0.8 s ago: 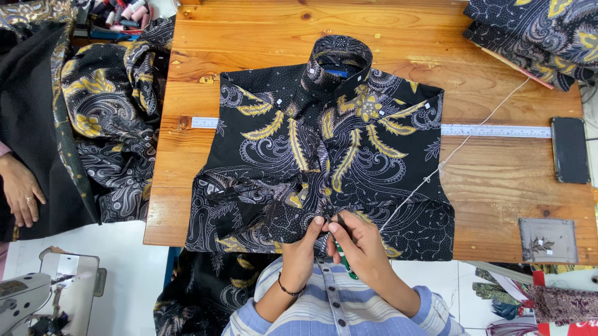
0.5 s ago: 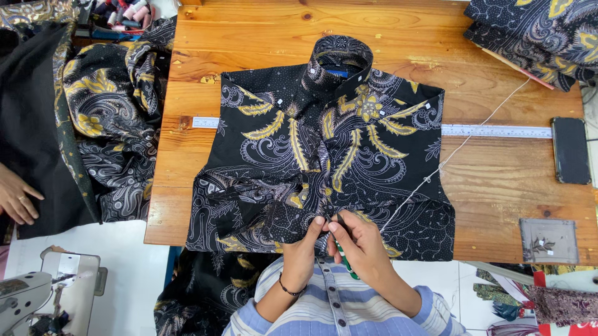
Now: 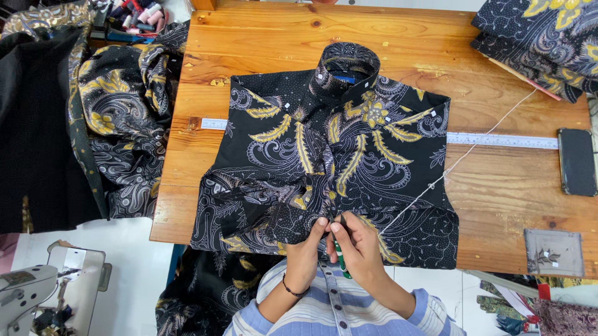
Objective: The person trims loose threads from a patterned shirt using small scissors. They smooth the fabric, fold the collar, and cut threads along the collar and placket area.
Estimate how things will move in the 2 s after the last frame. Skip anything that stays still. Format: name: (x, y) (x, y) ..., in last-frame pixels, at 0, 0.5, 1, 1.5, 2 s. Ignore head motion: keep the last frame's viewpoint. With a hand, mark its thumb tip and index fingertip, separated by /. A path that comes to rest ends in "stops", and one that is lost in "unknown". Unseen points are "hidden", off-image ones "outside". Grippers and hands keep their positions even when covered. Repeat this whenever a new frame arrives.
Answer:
small green-handled thread scissors: (340, 252) (339, 253) (345, 252) (382, 236) (352, 252)
left hand: (322, 221)/(328, 226) (324, 223)/(329, 230) (333, 229)/(337, 233) (328, 224)/(328, 217) (330, 223)/(332, 226)
right hand: (332, 225)/(329, 233) (334, 226)/(333, 237) (347, 232)/(342, 240) (390, 208)/(382, 215) (343, 231)/(337, 238)

